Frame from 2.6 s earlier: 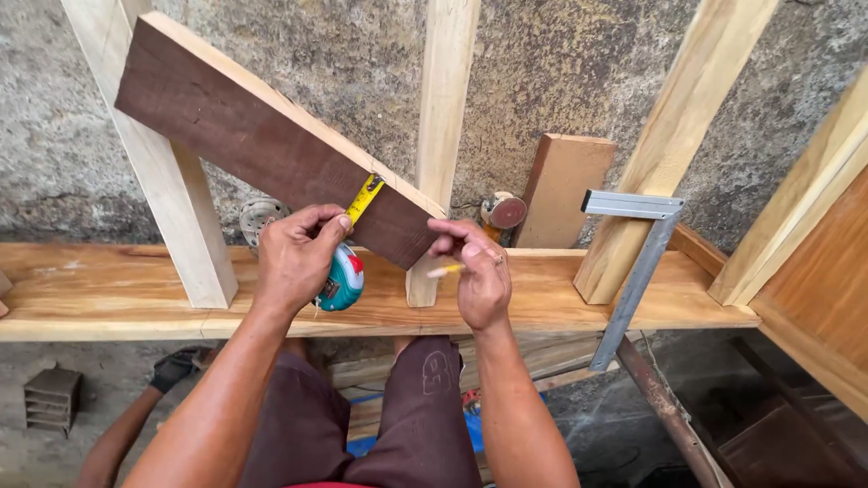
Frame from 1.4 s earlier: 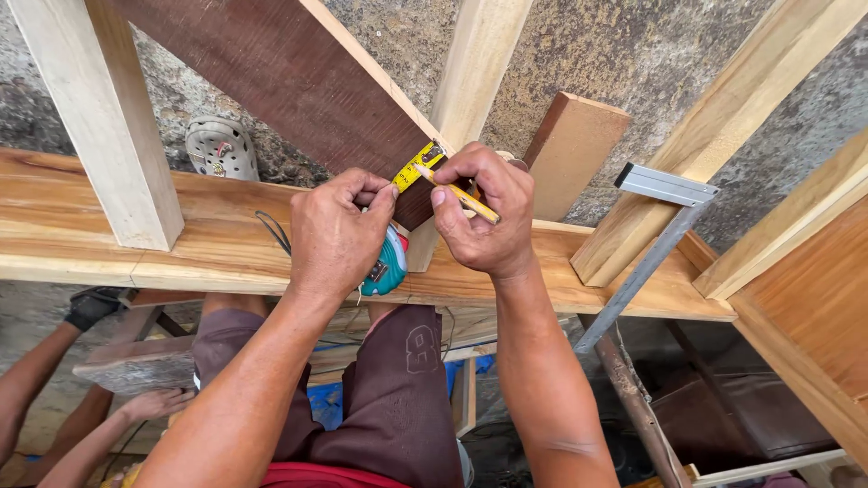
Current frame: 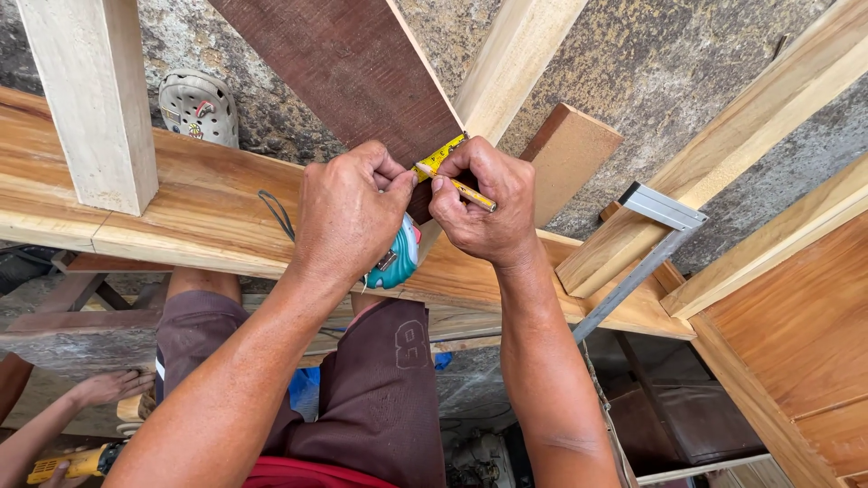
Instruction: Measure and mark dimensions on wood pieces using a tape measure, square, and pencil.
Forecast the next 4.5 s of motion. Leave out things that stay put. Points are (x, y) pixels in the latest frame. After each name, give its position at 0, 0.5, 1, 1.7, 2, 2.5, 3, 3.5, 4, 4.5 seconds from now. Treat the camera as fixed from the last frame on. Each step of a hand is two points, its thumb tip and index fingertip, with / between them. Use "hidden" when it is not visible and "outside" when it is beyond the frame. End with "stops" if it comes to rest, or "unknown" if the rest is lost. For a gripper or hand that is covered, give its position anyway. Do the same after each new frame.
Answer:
teal tape measure: (395, 255) (386, 265) (303, 277) (118, 225) (68, 185) (25, 205) outside stops
metal try square: (651, 255) (651, 255) (651, 255) (651, 255) (636, 295) (654, 284) (312, 228) (307, 213) (302, 210) (300, 206)
left hand: (412, 175)/(396, 182) (405, 198)/(402, 193) (275, 243)/(275, 235) (82, 181)/(84, 181) (1, 146)/outside outside (245, 224)/(227, 153) (244, 193)/(216, 142) (235, 191)/(213, 138) (250, 201)/(215, 137)
right hand: (439, 174)/(452, 176) (529, 225)/(518, 218) (258, 323)/(288, 280) (402, 305)/(425, 286) (569, 311)/(626, 314) (596, 321)/(629, 310) (332, 272)/(369, 246) (335, 264)/(376, 248) stops

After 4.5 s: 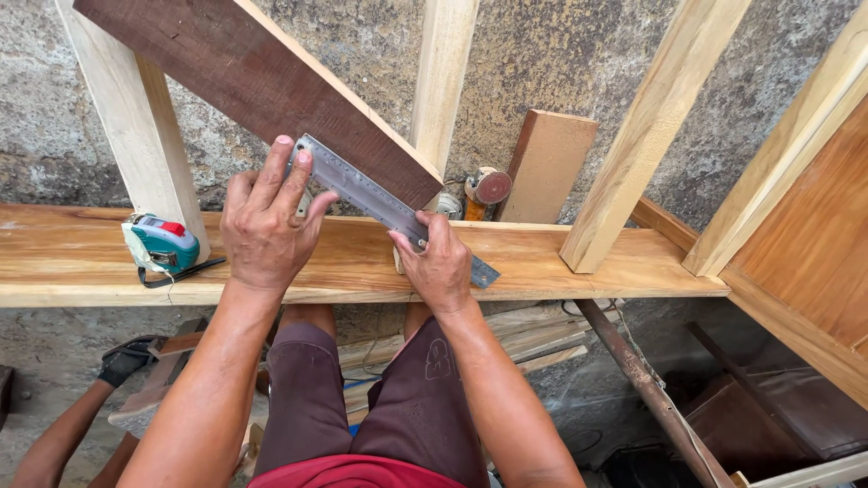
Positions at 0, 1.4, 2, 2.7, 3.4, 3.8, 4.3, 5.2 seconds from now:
yellow pencil: hidden hidden hidden hidden (392, 180) (414, 209) hidden hidden
metal try square: (364, 192) (366, 184) (370, 185) (368, 185) (351, 175) (350, 175) (357, 181) (370, 176)
left hand: (332, 195)/(309, 152) (346, 196)/(304, 145) (332, 192)/(307, 146) (341, 194)/(306, 147) (342, 191)/(303, 144) (339, 190)/(303, 140) (335, 186)/(300, 138) (366, 115)/(409, 113)
right hand: (391, 233)/(421, 216) (391, 225)/(421, 208) (393, 227)/(422, 210) (391, 227)/(421, 208) (394, 181)/(383, 169) (403, 198)/(393, 190) (440, 226)/(436, 219) (360, 233)/(352, 219)

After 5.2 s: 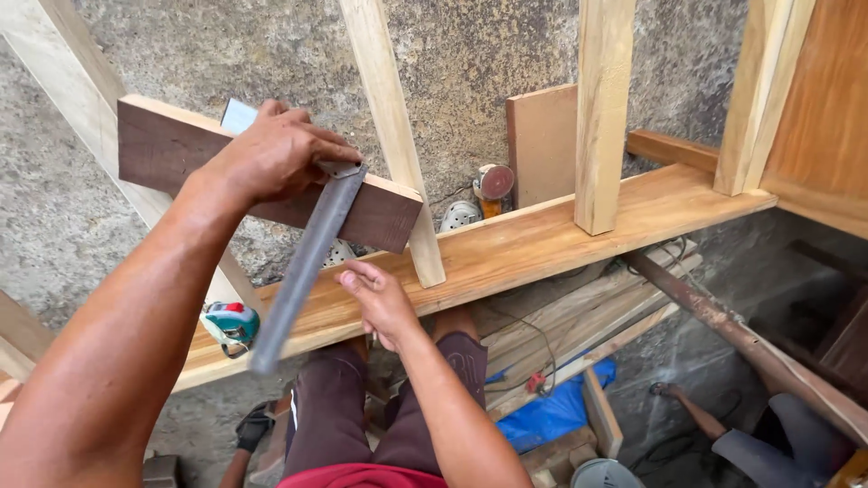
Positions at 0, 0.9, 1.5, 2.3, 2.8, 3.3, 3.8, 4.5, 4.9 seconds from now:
metal try square: (323, 224) (346, 216) (356, 216) (359, 210) (355, 201) stops
left hand: (318, 175)/(353, 161) (364, 209)/(361, 145) (373, 195)/(366, 145) (372, 184)/(364, 132) (373, 201)/(364, 133) (373, 193)/(363, 128) stops
right hand: (349, 271)/(346, 261) (343, 250)/(340, 260) (354, 243)/(349, 243) (362, 228)/(352, 238) (355, 229)/(342, 230) stops

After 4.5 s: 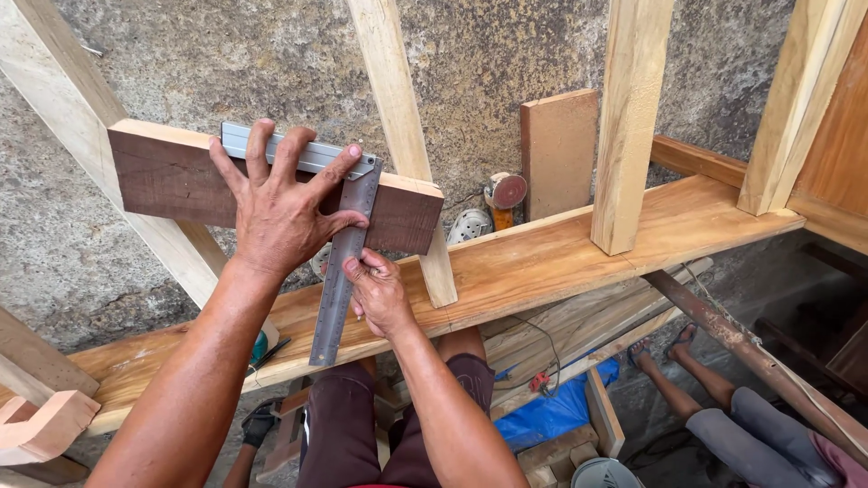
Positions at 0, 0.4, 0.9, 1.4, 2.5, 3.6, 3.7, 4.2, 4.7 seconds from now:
yellow pencil: hidden hidden hidden (438, 277) (367, 234) (422, 229) (419, 228) (416, 219) (416, 218)
metal try square: (350, 233) (351, 236) (349, 230) (337, 235) (331, 232) (345, 225) (360, 231) (372, 228) (373, 227)
left hand: (364, 231)/(357, 161) (364, 231)/(357, 161) (363, 225)/(357, 157) (351, 220)/(348, 155) (347, 219)/(342, 150) (362, 219)/(353, 148) (372, 220)/(363, 151) (381, 219)/(379, 153) (381, 214)/(379, 152)
right hand: (350, 260)/(336, 256) (352, 260)/(338, 258) (352, 263)/(346, 254) (441, 253)/(419, 250) (365, 230)/(364, 210) (417, 232)/(416, 212) (415, 230)/(413, 209) (410, 222)/(411, 199) (410, 221)/(412, 199)

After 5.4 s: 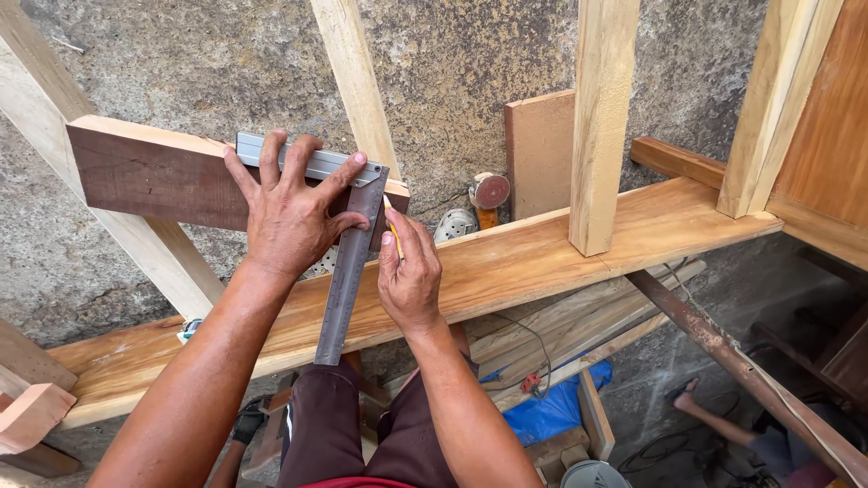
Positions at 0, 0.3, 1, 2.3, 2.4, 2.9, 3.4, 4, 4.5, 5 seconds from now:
yellow pencil: (395, 232) (396, 229) (398, 228) (383, 266) (393, 244) hidden hidden hidden hidden hidden
metal try square: (355, 240) (356, 240) (354, 240) (348, 241) (347, 240) (342, 246) (315, 276) (539, 288) (542, 260) (570, 260)
dark brown wooden plank: (233, 182) (233, 182) (233, 182) (233, 182) (233, 182) (233, 182) (233, 182) (233, 182) (155, 157) (163, 164)
left hand: (365, 227)/(363, 165) (364, 228)/(362, 166) (363, 226)/(362, 162) (361, 221)/(355, 155) (360, 224)/(354, 157) (353, 213)/(345, 162) (296, 271)/(250, 228) (288, 275)/(245, 247) (238, 207)/(133, 221) (261, 169)/(129, 205)
right hand: (388, 235)/(391, 210) (391, 232)/(394, 208) (393, 231)/(394, 208) (382, 252)/(378, 234) (386, 241)/(381, 222) (443, 257)/(433, 255) (339, 314)/(346, 297) (521, 331)/(540, 312) (525, 301)/(551, 276) (550, 296)/(552, 292)

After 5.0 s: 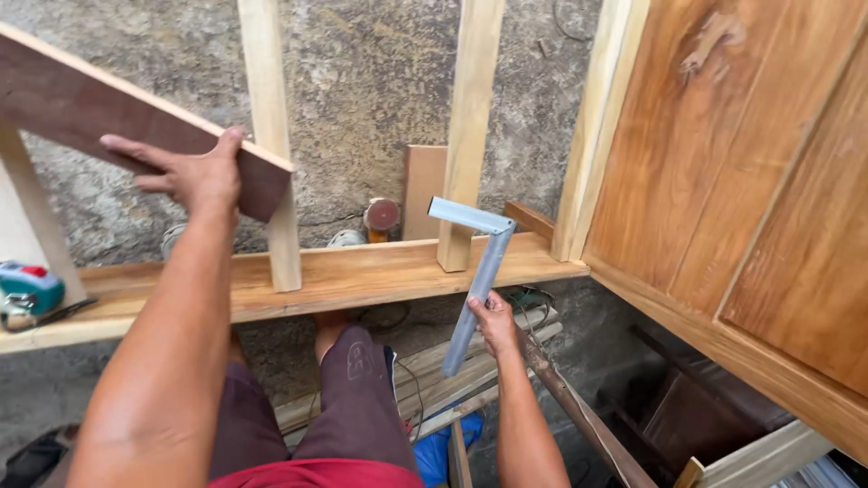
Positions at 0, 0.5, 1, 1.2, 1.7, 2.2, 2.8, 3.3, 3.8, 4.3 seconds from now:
teal tape measure: (27, 291) (27, 291) (27, 291) (27, 291) (27, 291) (27, 291) (27, 291) (22, 270) outside outside
metal try square: (487, 268) (479, 266) (488, 276) (489, 275) (490, 275) (476, 288) stops
dark brown wooden plank: (129, 125) (122, 139) (109, 135) (116, 139) (127, 162) (77, 129) (218, 130) (283, 158) (266, 180) (253, 173)
left hand: (238, 141)/(99, 142) (219, 145)/(78, 149) (214, 146)/(68, 150) (211, 152)/(67, 151) (197, 165)/(63, 167) (195, 159)/(54, 165) (156, 275)/(99, 143) (93, 284)/(20, 222) outside outside
right hand: (470, 299)/(472, 298) (480, 287)/(480, 295) (491, 289)/(495, 303) (491, 286)/(499, 295) (497, 286)/(501, 297) (505, 278)/(522, 277) (160, 178)/(193, 146) (198, 183)/(230, 174) (186, 198)/(223, 192) (180, 183)/(209, 188)

